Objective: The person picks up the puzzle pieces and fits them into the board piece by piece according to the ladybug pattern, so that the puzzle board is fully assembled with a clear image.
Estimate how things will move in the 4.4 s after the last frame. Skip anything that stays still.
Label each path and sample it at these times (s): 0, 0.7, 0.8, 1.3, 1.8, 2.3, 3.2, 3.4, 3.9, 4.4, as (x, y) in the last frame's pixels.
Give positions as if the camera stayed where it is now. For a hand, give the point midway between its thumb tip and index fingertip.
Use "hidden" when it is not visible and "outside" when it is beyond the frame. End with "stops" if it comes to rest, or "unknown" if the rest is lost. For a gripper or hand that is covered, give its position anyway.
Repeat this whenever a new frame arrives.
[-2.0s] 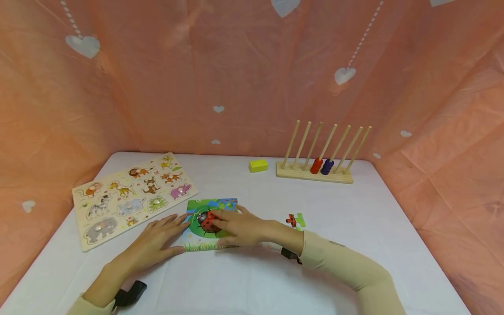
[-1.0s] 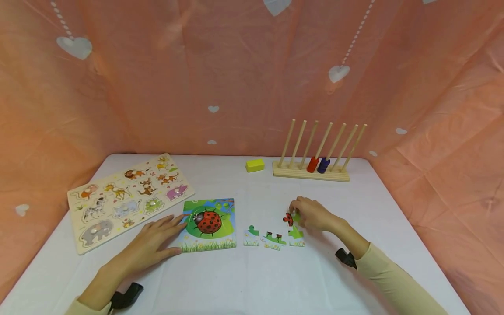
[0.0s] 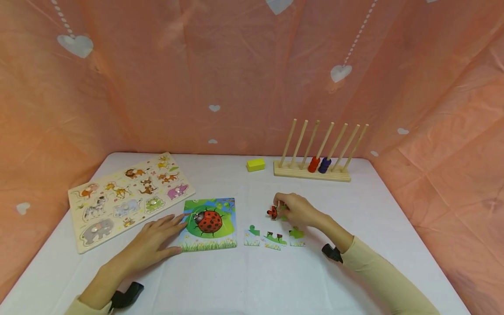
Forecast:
red and green ladybug puzzle piece: (276, 212) (225, 218) (223, 218) (221, 218) (220, 219) (219, 219) hidden hidden (221, 220) (221, 220)
right hand: (273, 212) (220, 218) (218, 218) (217, 221) (218, 220) (220, 236) unknown

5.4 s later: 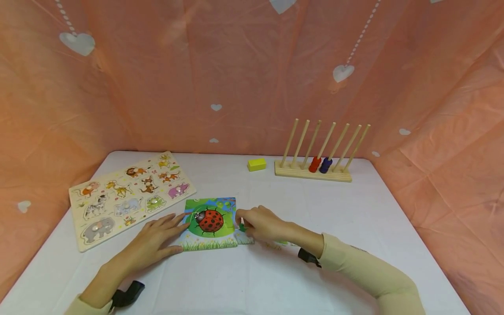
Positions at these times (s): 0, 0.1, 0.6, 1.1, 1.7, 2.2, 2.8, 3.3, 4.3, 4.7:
blue and green corner puzzle piece: (245, 234) (243, 234) (212, 231) (193, 234) stops
right hand: (239, 229) (237, 227) (208, 225) (189, 228) (187, 229) (188, 229) (186, 257) (191, 257) (267, 237) (270, 239)

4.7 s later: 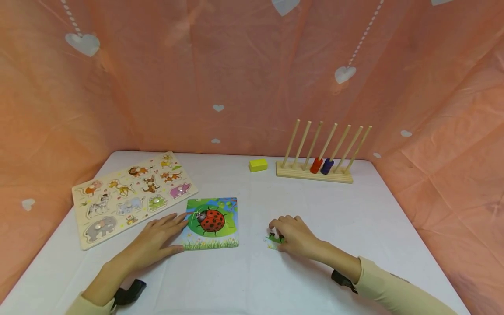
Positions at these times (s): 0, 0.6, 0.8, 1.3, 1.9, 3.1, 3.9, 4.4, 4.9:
green puzzle piece with dark red tabs: (275, 240) (272, 242) (256, 239) (217, 230) (209, 229) (210, 232) stops
right hand: (271, 240) (267, 241) (252, 237) (213, 229) (206, 231) (207, 235) (208, 241) (208, 264) (209, 265)

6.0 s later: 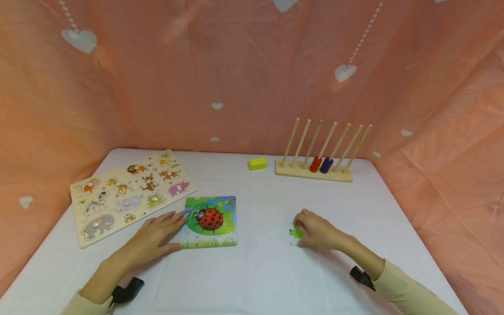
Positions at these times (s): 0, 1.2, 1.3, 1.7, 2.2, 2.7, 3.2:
light green corner puzzle piece: (297, 234) (228, 229) (227, 230) stops
right hand: (293, 236) (224, 225) (223, 226) (221, 231) (218, 233) (218, 235) (222, 244)

